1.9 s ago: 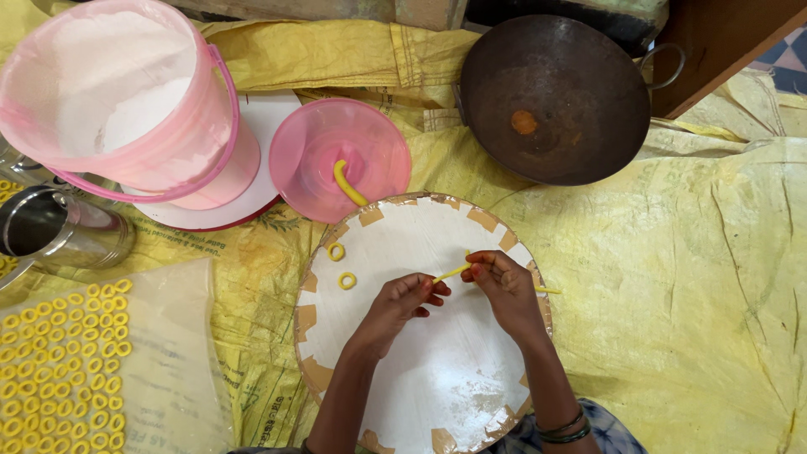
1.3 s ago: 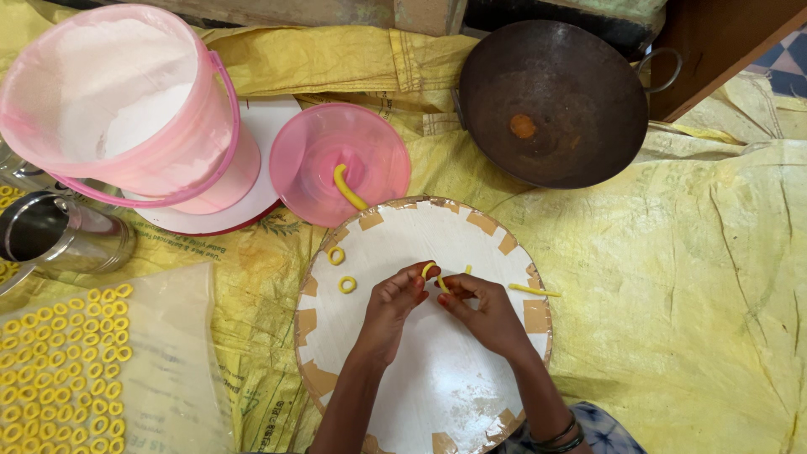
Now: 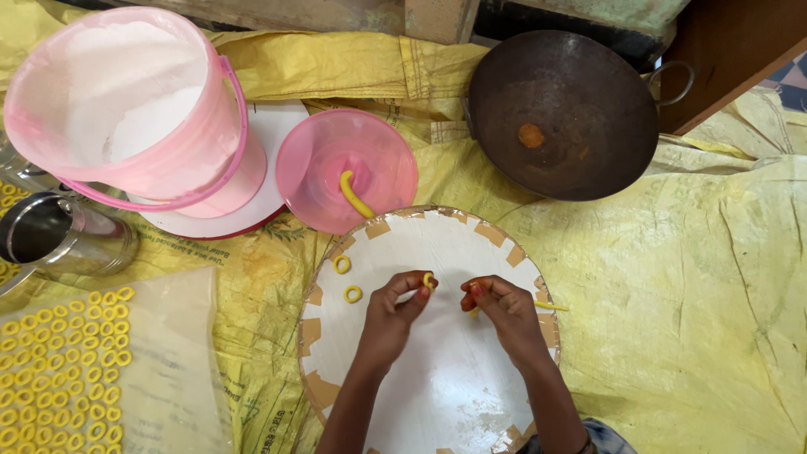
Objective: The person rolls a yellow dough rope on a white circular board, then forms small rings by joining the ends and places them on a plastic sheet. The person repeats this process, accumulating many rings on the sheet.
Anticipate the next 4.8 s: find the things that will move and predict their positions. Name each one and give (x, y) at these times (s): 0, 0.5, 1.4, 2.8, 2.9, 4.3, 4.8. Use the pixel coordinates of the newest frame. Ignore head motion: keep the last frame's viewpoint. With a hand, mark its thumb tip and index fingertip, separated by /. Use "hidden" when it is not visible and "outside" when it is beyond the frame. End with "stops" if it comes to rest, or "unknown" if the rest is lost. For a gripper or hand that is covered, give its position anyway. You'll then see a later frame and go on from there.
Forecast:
yellow dough strand (shaped into a ring): (474, 311) hidden hidden (434, 325) stops
small yellow dough ring: (429, 280) (421, 283) (418, 269) (419, 272) (420, 273) (447, 294) (386, 269)
left hand: (430, 289)/(431, 278) (412, 285)/(421, 283) (408, 286)/(420, 270) (422, 290)/(425, 275) (425, 290)/(426, 276) (444, 309)/(442, 293) (386, 278)/(382, 261)
right hand: (473, 290)/(461, 291) (456, 300)/(446, 302) (451, 303)/(442, 303) (443, 310)/(439, 297) (443, 311)/(439, 298) (466, 298)/(443, 283) (454, 301)/(441, 294)

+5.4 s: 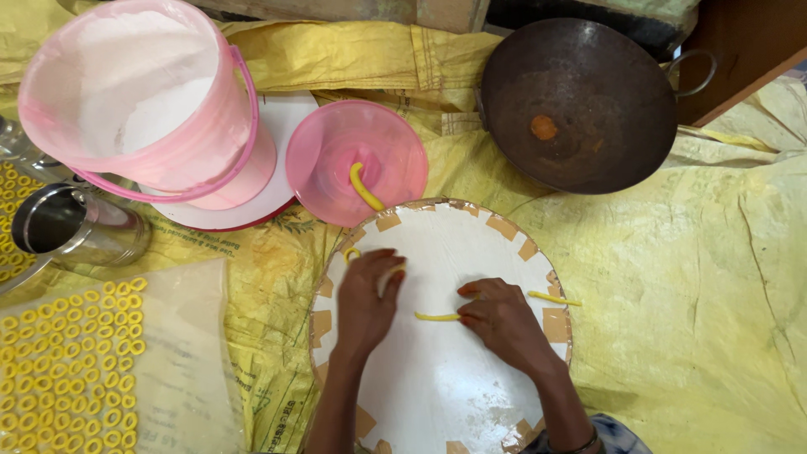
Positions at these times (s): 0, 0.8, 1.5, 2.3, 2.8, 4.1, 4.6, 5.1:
yellow dough strand (shaped into a ring): (444, 318) (469, 288) (454, 296) (475, 290) (461, 297) (465, 298) (447, 296) (454, 309)
small yellow dough ring: hidden hidden hidden (440, 283) (421, 273) (391, 269) stops
left hand: (403, 275)/(403, 262) (443, 293)/(454, 283) (447, 292)/(455, 282) (438, 295)/(435, 286) (422, 283)/(422, 275) (450, 298)/(452, 284) (433, 298)/(435, 286) (400, 297)/(396, 269)
right hand: (462, 324)/(458, 313) (476, 287)/(464, 280) (455, 309)/(445, 300) (479, 297)/(470, 293) (465, 302)/(455, 300) (461, 313)/(466, 272) (461, 300)/(455, 287) (458, 261)/(470, 225)

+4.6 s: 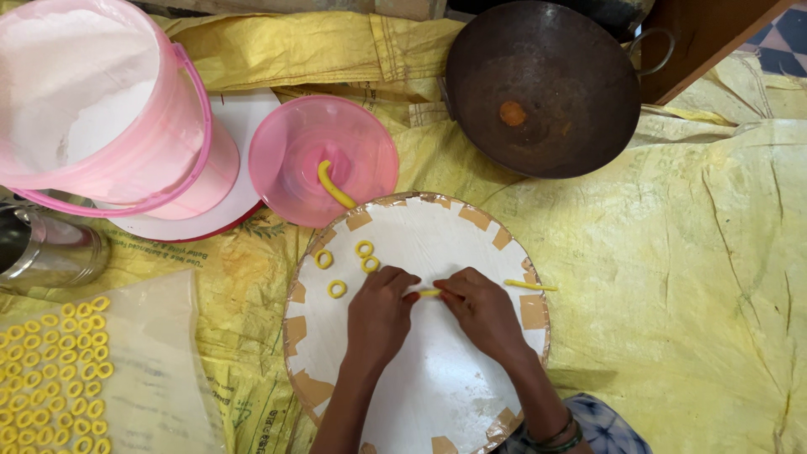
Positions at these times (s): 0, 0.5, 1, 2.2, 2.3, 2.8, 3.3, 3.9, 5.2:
yellow dough strand (shaped into a ring): (429, 293) (439, 302) hidden hidden hidden (437, 288) (436, 307) (441, 284) (440, 285)
left hand: (415, 295)/(417, 282) (381, 296)/(376, 267) (379, 306)/(366, 267) (380, 302)/(365, 261) (380, 301)/(364, 261) (380, 303)/(364, 263) (384, 303)/(370, 264) (395, 302)/(384, 265) (427, 291)/(440, 287)
right hand: (443, 295)/(436, 283) (438, 255)/(449, 219) (406, 291)/(410, 248) (403, 256)/(406, 213) (406, 287)/(405, 242) (410, 230)/(415, 189) (416, 269)/(418, 224) (454, 290)/(451, 274) (456, 290)/(452, 287)

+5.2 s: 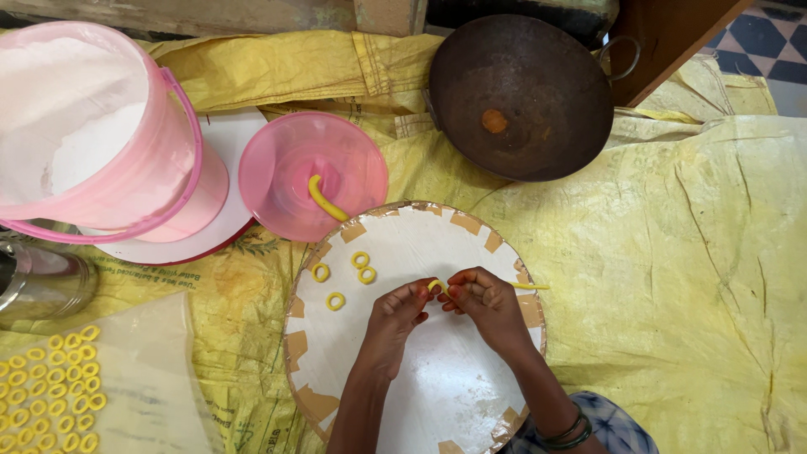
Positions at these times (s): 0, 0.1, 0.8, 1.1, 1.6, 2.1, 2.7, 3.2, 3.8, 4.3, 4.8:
yellow dough strand (shaped into a ring): (436, 285) (436, 285) (439, 286) (442, 285) (431, 282) (410, 271) (407, 272) (409, 277) (404, 273) (402, 275) (409, 269)
left hand: (424, 290)/(436, 287) (423, 290)/(436, 284) (434, 293)/(440, 279) (437, 294)/(444, 280) (425, 291)/(436, 279) (391, 283)/(403, 271) (397, 280)/(405, 272) (411, 289)/(413, 268) (400, 280)/(406, 268) (387, 274)/(402, 267) (406, 287)/(406, 260)

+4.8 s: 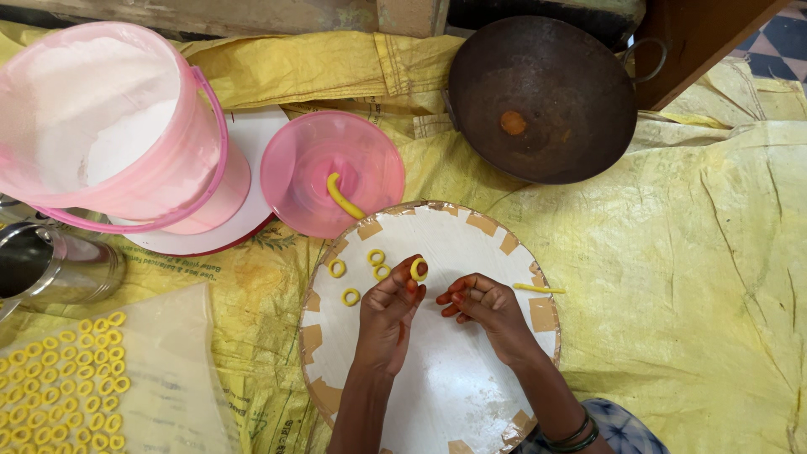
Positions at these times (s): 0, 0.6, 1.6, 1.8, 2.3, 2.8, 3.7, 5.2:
yellow dough strand (shaped into a ring): (419, 269) (413, 268) (411, 268) (411, 268) (411, 265) (441, 292) (435, 293) (428, 415)
left hand: (416, 287)/(416, 260) (405, 279)/(415, 267) (414, 281)/(420, 269) (415, 282)/(418, 268) (415, 283)/(418, 268) (436, 307)/(441, 293) (426, 309)/(431, 292) outside/(211, 448)
right hand: (456, 298)/(451, 294) (456, 298)/(451, 294) (456, 296)/(451, 293) (457, 297)/(452, 294) (458, 296)/(453, 293) (472, 274)/(441, 275) (461, 282)/(432, 284) (448, 392)/(435, 374)

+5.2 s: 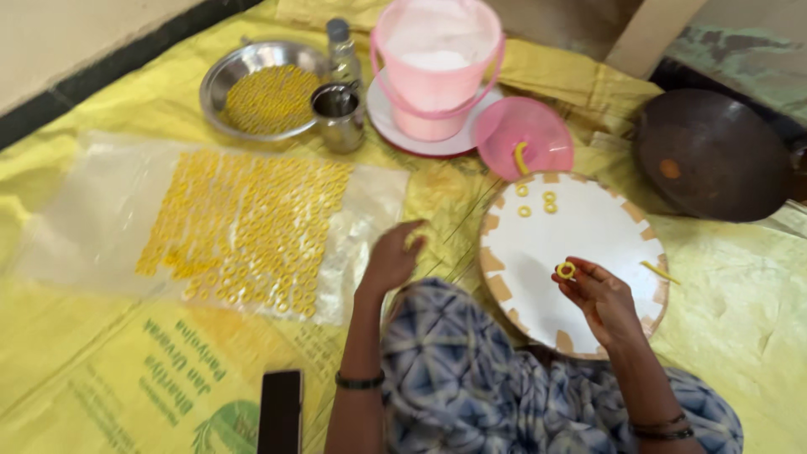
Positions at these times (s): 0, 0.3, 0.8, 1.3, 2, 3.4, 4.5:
yellow dough strand (shaped into a ring): (566, 270) (524, 257) (375, 222) (336, 213) stops
small yellow dough ring: (522, 190) (522, 190) (522, 190) (522, 190) (522, 190) (526, 186) (356, 232)
left hand: (423, 242)/(421, 225) (381, 277)/(362, 258) (375, 276)/(352, 257) stops
right hand: (578, 272)/(568, 263) (539, 255)/(530, 248) (383, 219)/(381, 217) (342, 215)/(340, 211) (338, 210)/(339, 207) (514, 179)/(515, 171) (354, 226)/(356, 226)

